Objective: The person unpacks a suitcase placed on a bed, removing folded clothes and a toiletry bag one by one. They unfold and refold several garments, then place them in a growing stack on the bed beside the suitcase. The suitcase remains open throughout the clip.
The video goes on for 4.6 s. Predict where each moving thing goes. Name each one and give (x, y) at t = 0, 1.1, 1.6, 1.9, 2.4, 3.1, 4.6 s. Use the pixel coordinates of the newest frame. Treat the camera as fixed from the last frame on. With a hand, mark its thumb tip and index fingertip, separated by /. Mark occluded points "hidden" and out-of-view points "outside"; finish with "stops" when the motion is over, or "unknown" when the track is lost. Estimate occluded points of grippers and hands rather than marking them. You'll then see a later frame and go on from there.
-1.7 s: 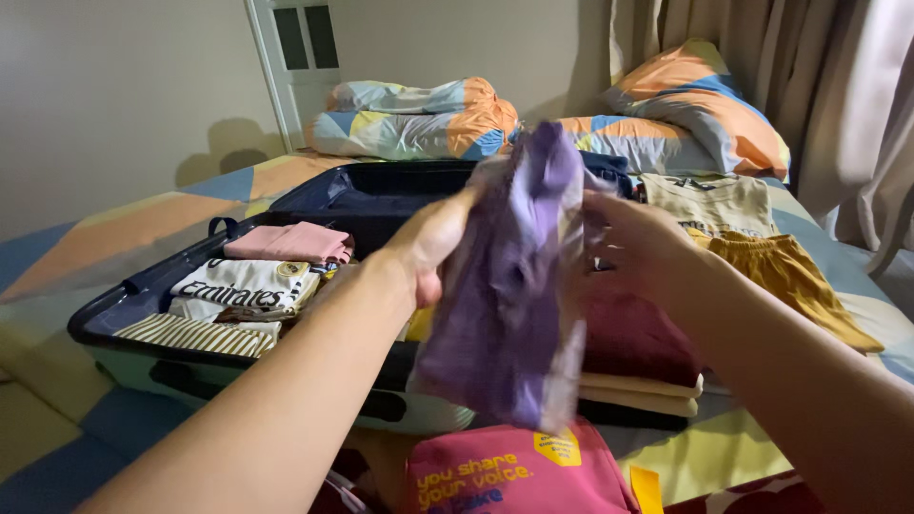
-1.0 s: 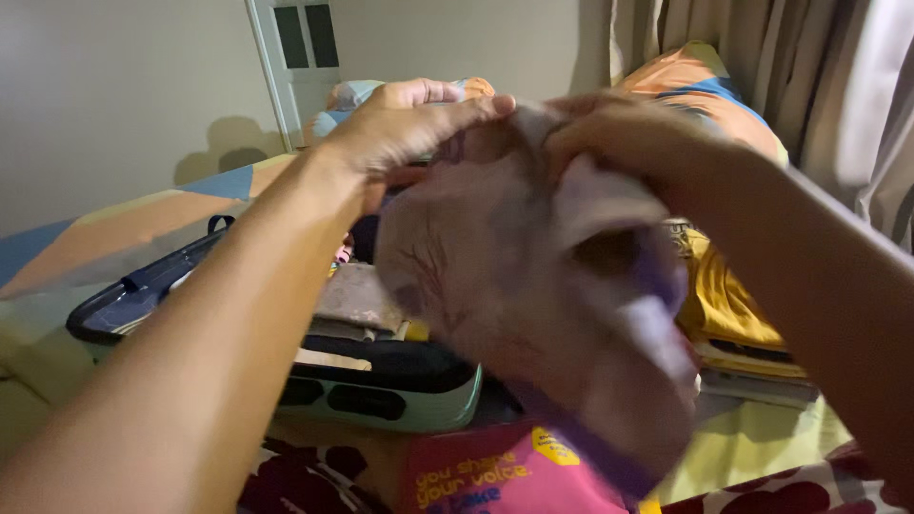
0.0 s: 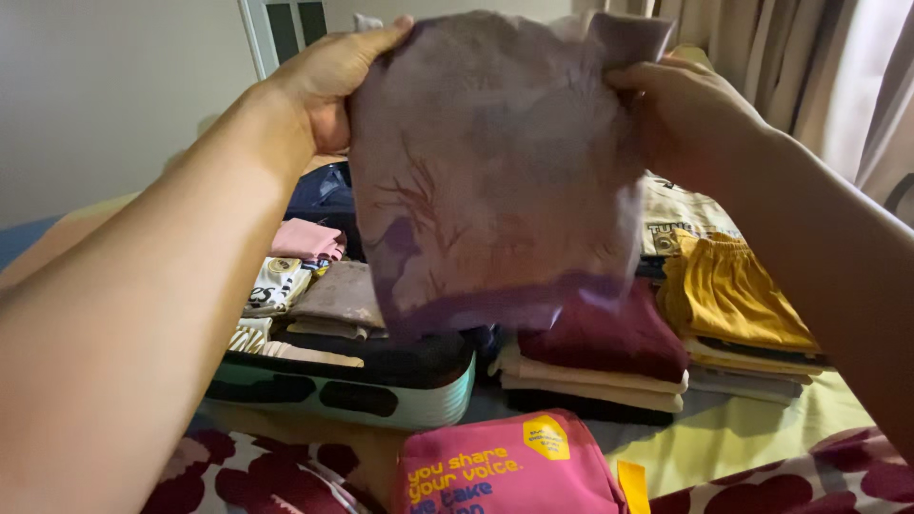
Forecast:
purple patterned scarf: (500, 178) (485, 401) (498, 387) (484, 388) (504, 294) (521, 309) (595, 296)
left hand: (403, 24)/(426, 56) (406, 324)/(404, 343) (431, 313)/(425, 353) (443, 309)/(443, 334) (423, 212)/(446, 237) (427, 305)/(456, 313) (510, 268)/(531, 242)
right hand: (616, 70)/(596, 71) (592, 322)/(582, 339) (588, 274)/(580, 292) (556, 320)/(559, 341) (600, 239)/(583, 247) (618, 309)/(591, 309) (660, 285)/(672, 298)

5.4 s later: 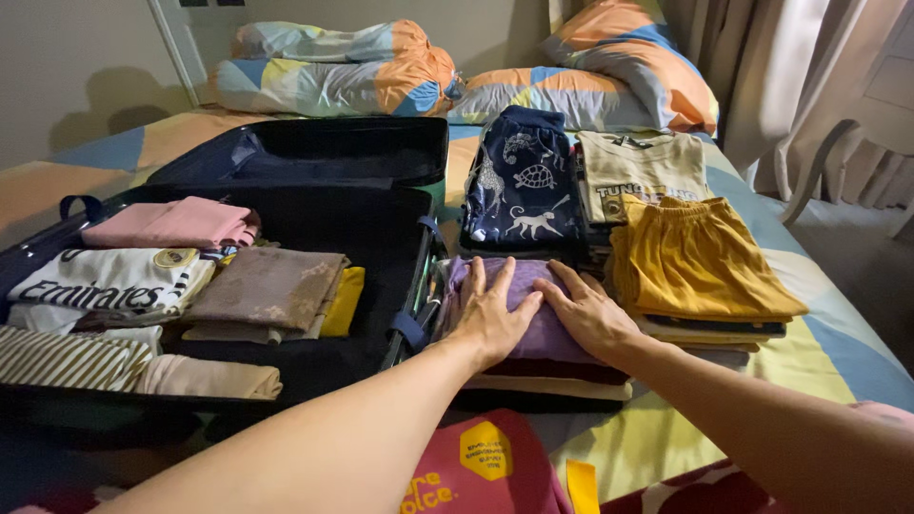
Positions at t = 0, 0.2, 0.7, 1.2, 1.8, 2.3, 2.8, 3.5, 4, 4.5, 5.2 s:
purple patterned scarf: (531, 317) (525, 314) (518, 306) (518, 306) (518, 306) (543, 317) (530, 305) (570, 296) stops
brown patterned scarf: (271, 288) (271, 288) (271, 288) (271, 288) (271, 288) (271, 288) (271, 288) (271, 288) (271, 288) (267, 280) (276, 270)
mint green suitcase: (236, 278) (236, 278) (236, 278) (235, 274) (212, 281) (212, 281) (212, 281) (212, 281) (180, 307) (172, 297) (119, 317)
left hand: (542, 298)/(507, 256) (540, 304)/(493, 261) (452, 319)/(449, 259) (421, 317)/(418, 253) (473, 267)/(460, 232) (537, 302)/(499, 265) (467, 279)/(472, 276) (220, 370)/(214, 345) (220, 377)/(205, 380) (245, 296)/(206, 289) (264, 280)/(271, 290)
right hand: (548, 300)/(540, 277) (550, 299)/(544, 277) (552, 295)/(555, 268) (550, 289)/(565, 263) (551, 287)/(568, 255) (586, 297)/(595, 284) (588, 284)/(599, 293) (258, 410)/(274, 387) (272, 455)/(282, 416) (264, 378)/(280, 367) (255, 294)/(298, 279)

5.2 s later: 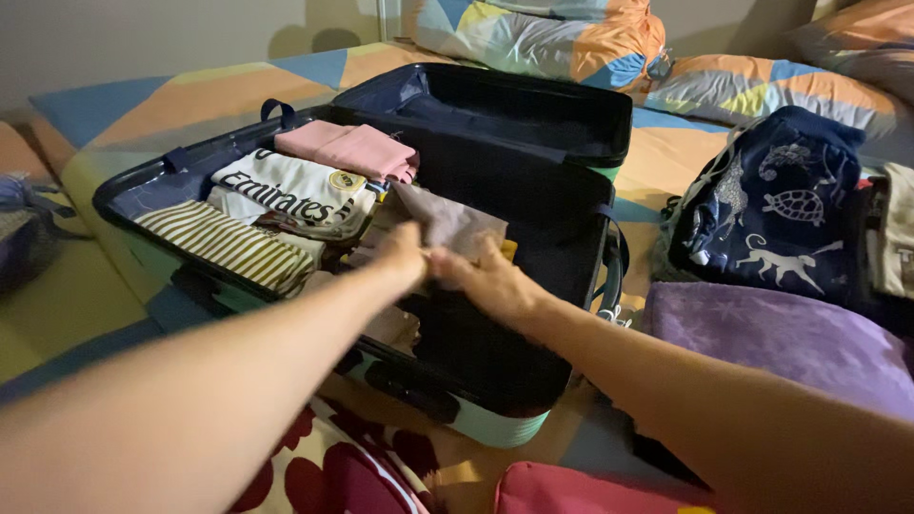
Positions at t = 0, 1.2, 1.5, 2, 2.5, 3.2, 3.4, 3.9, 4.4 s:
brown patterned scarf: (446, 228) (667, 231) (798, 350) (744, 428) (795, 399) (805, 344) (814, 404) (836, 430) (828, 354)
left hand: (428, 234)/(428, 245) (751, 152)/(686, 175) outside/(848, 300) (671, 352)/(862, 411) (560, 321)/(634, 356) (604, 343)/(643, 356) (674, 341)/(737, 403) (724, 216)/(787, 244) (718, 268)/(750, 272)
right hand: (437, 252)/(468, 245) (821, 103)/(738, 132) outside outside outside outside outside (781, 363)/(694, 338) outside/(852, 322)

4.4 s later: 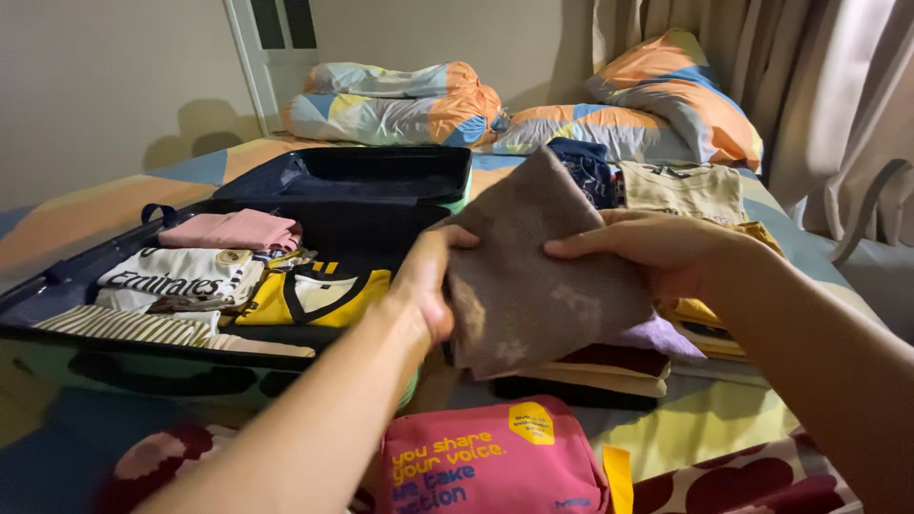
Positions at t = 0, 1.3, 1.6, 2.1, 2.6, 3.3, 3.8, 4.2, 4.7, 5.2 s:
brown patterned scarf: (540, 268) (571, 303) (576, 302) (568, 322) (563, 332) (603, 259) stops
left hand: (478, 236)/(509, 238) (526, 265)/(508, 283) (543, 241)/(532, 238) (567, 287)/(550, 262) (561, 293)/(549, 262) (459, 271)/(453, 262) (321, 301)/(322, 276) (303, 317)/(292, 302) (320, 302)/(299, 278) (330, 290)/(310, 279)
right hand: (562, 243)/(550, 249) (627, 275)/(639, 290) (630, 249)/(644, 242) (586, 297)/(580, 279) (587, 318)/(581, 293) (541, 258)/(547, 246) (397, 276)/(405, 250) (348, 302)/(368, 270) (348, 300)/(391, 267) (344, 275)/(356, 280)

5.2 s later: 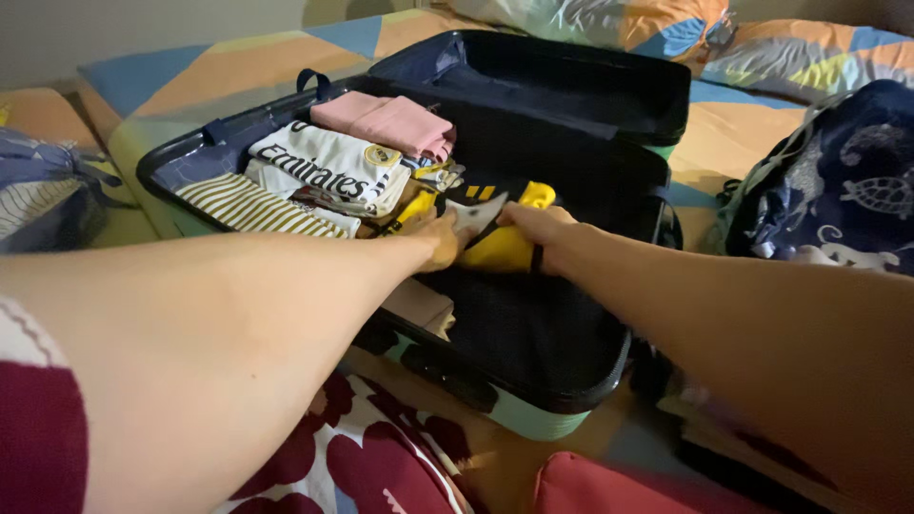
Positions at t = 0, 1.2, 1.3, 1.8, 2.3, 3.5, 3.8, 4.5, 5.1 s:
yellow and black printed shirt: (483, 228) (900, 446) (913, 463) outside outside outside outside outside outside
left hand: (473, 229)/(451, 208) (709, 295)/(710, 308) (722, 313)/(733, 327) outside outside/(877, 340) (720, 255)/outside (752, 162)/outside (767, 246)/(774, 153) (852, 351)/(724, 267)
right hand: (498, 218)/(507, 225) (897, 317)/(841, 327) (909, 350)/(860, 357) outside outside/(896, 330) outside outside outside outside

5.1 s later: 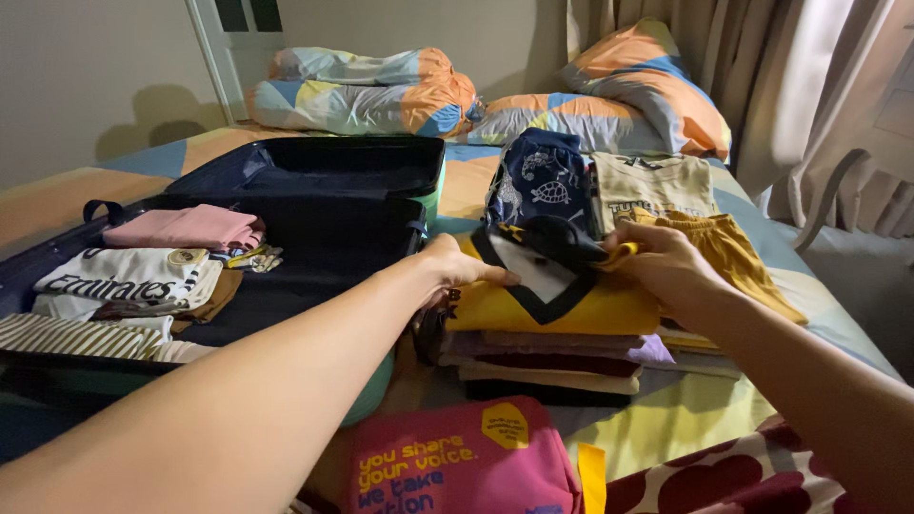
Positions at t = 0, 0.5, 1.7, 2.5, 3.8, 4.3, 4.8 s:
yellow and black printed shirt: (550, 286) (558, 301) (554, 367) (558, 368) (550, 365) (555, 375) (556, 378)
left hand: (514, 279)/(459, 255) (505, 326)/(506, 257) (445, 365)/(486, 342) (494, 464)/(491, 434) (524, 362)/(545, 408) (507, 354)/(550, 398) (491, 340)/(578, 377)
right hand: (618, 266)/(605, 254) (653, 302)/(668, 308) (612, 282)/(622, 277) (695, 402)/(675, 398) (531, 323)/(537, 290) (523, 321)/(509, 290) (514, 358)/(505, 316)

